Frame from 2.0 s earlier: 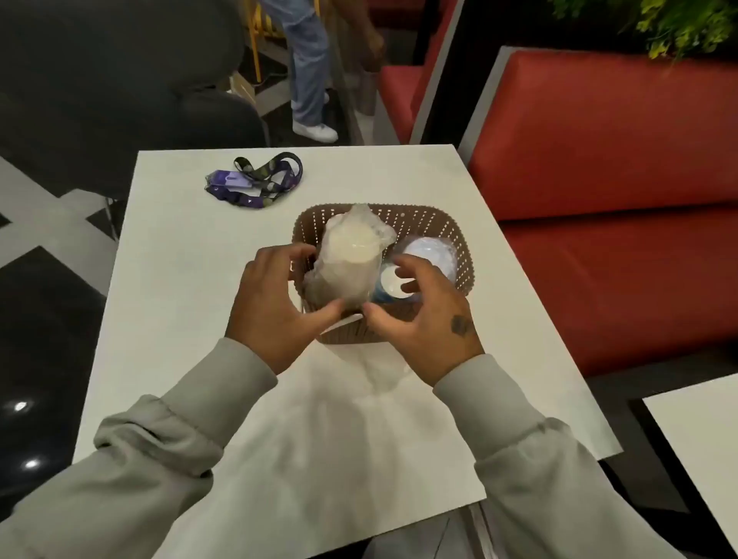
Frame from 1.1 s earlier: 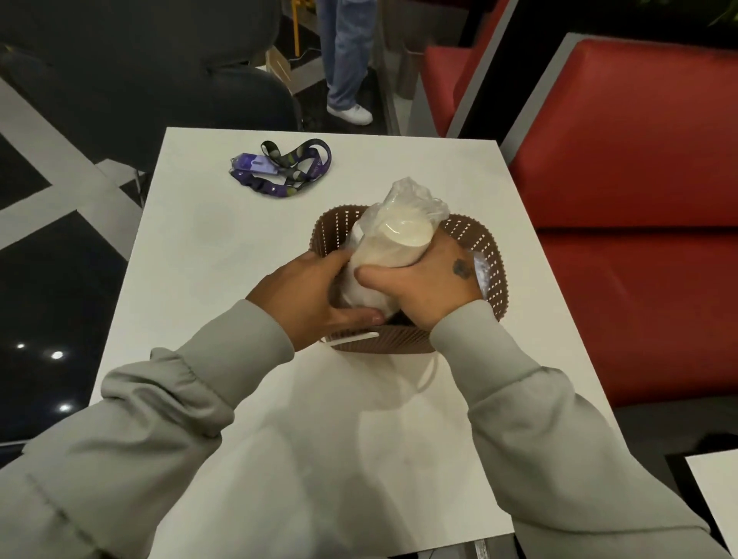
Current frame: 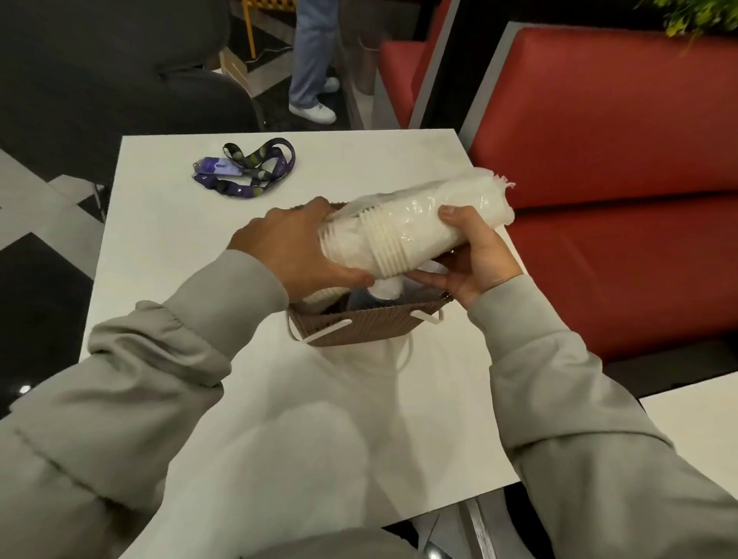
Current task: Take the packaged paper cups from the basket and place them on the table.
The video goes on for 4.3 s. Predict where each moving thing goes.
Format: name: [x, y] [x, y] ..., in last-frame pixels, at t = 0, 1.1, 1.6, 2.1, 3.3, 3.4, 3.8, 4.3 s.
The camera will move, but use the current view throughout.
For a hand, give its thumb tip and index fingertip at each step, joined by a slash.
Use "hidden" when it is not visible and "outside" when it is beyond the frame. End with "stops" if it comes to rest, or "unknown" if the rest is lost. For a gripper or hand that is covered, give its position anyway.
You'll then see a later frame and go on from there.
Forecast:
wrapped stack of white paper cups: [413, 226] outside outside outside hidden hidden hidden hidden
wrapped stack of floral paper cups: [323, 299] [323, 299] [323, 299] [323, 299] [323, 299] [323, 299] [365, 248] [343, 263]
left hand: [374, 278]/[332, 224] outside outside outside [396, 267]/[384, 249] [355, 260]/[364, 252] [364, 244]/[369, 212] [356, 267]/[347, 238]
right hand: [434, 214]/[431, 211] outside outside outside [432, 284]/[445, 259] [406, 277]/[416, 253] [369, 283]/[387, 263] [351, 275]/[377, 259]

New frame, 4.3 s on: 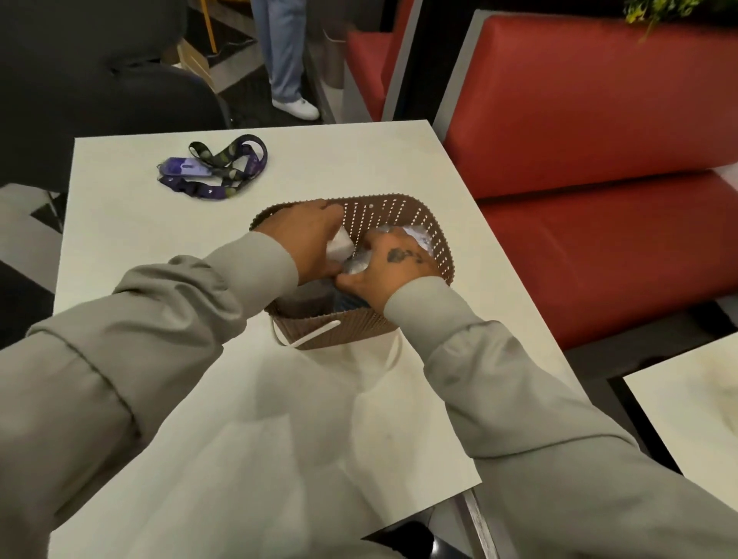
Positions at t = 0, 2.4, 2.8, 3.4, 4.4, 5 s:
wrapped stack of floral paper cups: [326, 263] [329, 298] [308, 267] [381, 178] outside outside
left hand: [340, 267]/[329, 237] [326, 278]/[331, 266] [299, 270]/[310, 223] [405, 210]/[425, 37] outside outside

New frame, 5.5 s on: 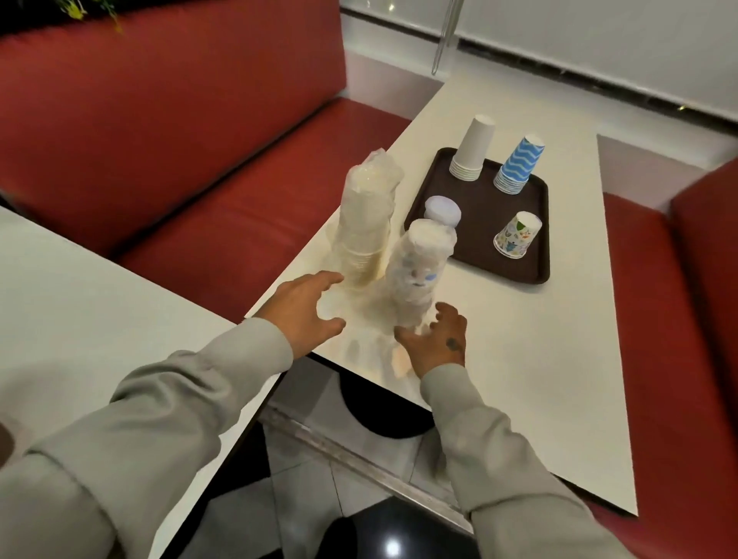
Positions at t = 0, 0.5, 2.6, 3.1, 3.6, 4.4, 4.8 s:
wrapped stack of blue wavy paper cups: outside outside outside outside [240, 348] [450, 323] [458, 310]
left hand: [341, 319]/[342, 275] [154, 399]/[151, 367] outside outside [155, 325]/[156, 350] [427, 365]/[415, 336] [420, 345]/[414, 320]
right hand: [395, 327]/[433, 304] [174, 388]/[178, 370] outside outside [266, 325]/[285, 328] [465, 315]/[490, 300] [456, 295]/[480, 276]

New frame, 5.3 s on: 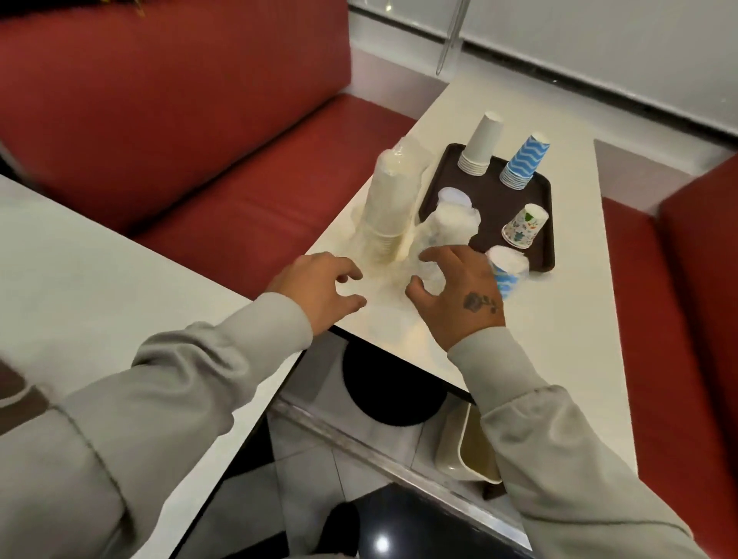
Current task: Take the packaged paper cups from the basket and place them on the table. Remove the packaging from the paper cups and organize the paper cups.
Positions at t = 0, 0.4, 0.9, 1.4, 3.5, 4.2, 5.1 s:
stack of translucent plastic lids: outside outside outside outside outside outside [538, 352]
clear plastic lid wrapper: outside outside outside outside outside [22, 264] [531, 346]
left hand: [365, 296]/[363, 275] [110, 293]/[103, 276] outside outside outside outside [542, 331]/[514, 350]
right hand: [413, 276]/[422, 258] [155, 319]/[169, 301] outside outside outside outside/[19, 257] [582, 340]/[615, 335]

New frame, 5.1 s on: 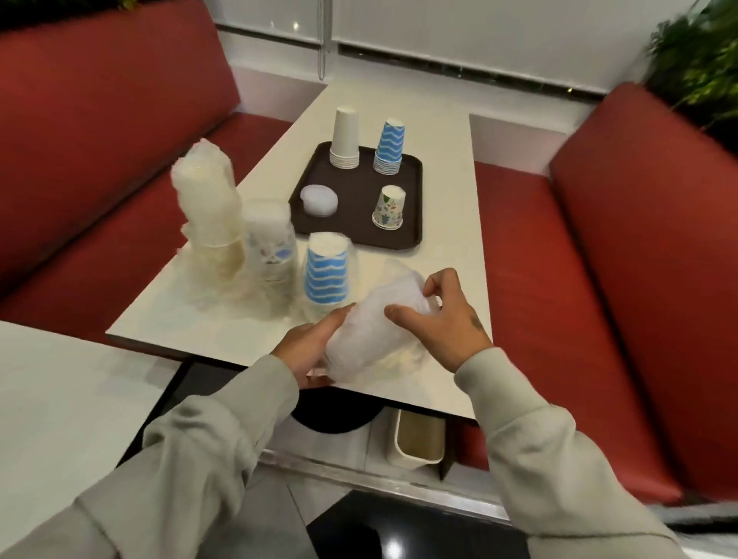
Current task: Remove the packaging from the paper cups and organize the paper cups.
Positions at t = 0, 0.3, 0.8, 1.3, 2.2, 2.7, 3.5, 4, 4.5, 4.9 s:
stack of translucent plastic lids: [372, 327] [433, 290] [425, 279] [432, 282] [427, 280] [427, 280] [429, 278] [416, 281] stops
clear plastic lid wrapper: [375, 323] [436, 286] [423, 272] [434, 271] [421, 272] [424, 269] [445, 281] [433, 334] [432, 330] [436, 324]
left hand: [357, 306]/[357, 331] [411, 293]/[417, 299] [408, 288]/[415, 290] [436, 250]/[410, 241] [424, 231]/[409, 230] [438, 237]/[416, 221] [455, 291]/[435, 264] [431, 322]/[411, 258] [434, 320]/[411, 260] [423, 324]/[410, 257]
right hand: [390, 307]/[427, 294] [441, 276]/[473, 254] [423, 289]/[436, 251] [453, 266]/[467, 236] [454, 234]/[443, 243] [435, 241]/[440, 243] [456, 285]/[443, 268] [422, 340]/[425, 311] [426, 328]/[433, 323] [443, 328]/[441, 318]

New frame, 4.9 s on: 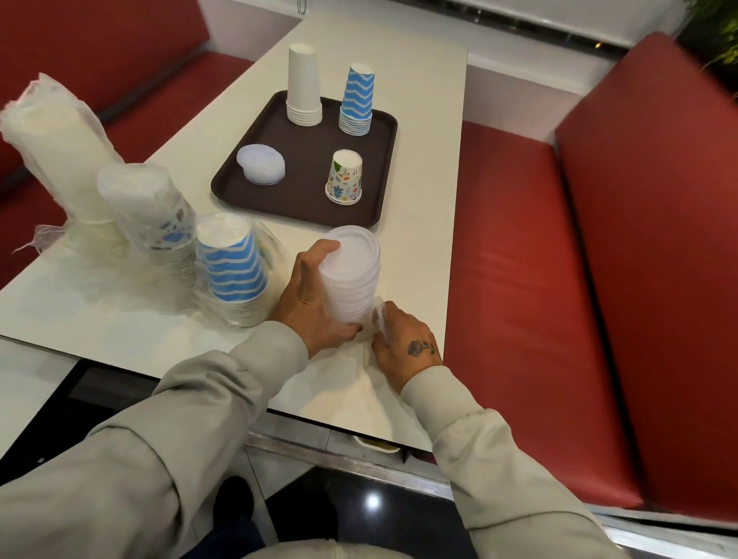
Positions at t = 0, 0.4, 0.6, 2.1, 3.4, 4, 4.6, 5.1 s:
stack of translucent plastic lids: [349, 275] [337, 265] [338, 263] stops
clear plastic lid wrapper: [374, 328] [353, 347] [348, 348] [352, 334] [326, 344] [339, 355] [351, 355] [351, 357]
loose translucent plastic lid: hidden [357, 335] [354, 335] [367, 344] [355, 349] [362, 320] [334, 236] [330, 233]
left hand: [357, 328]/[336, 249] [353, 315]/[316, 239] [352, 314]/[318, 234] [329, 304]/[326, 305] [335, 334]/[334, 329] [329, 333]/[328, 325] [306, 341]/[306, 333] [296, 343]/[297, 334]
right hand: [381, 334]/[382, 321] [375, 341]/[363, 307] [355, 352]/[364, 318] [354, 367]/[378, 345] [330, 374]/[358, 344] [346, 338]/[375, 315] [317, 270]/[339, 223] [313, 268]/[336, 224]

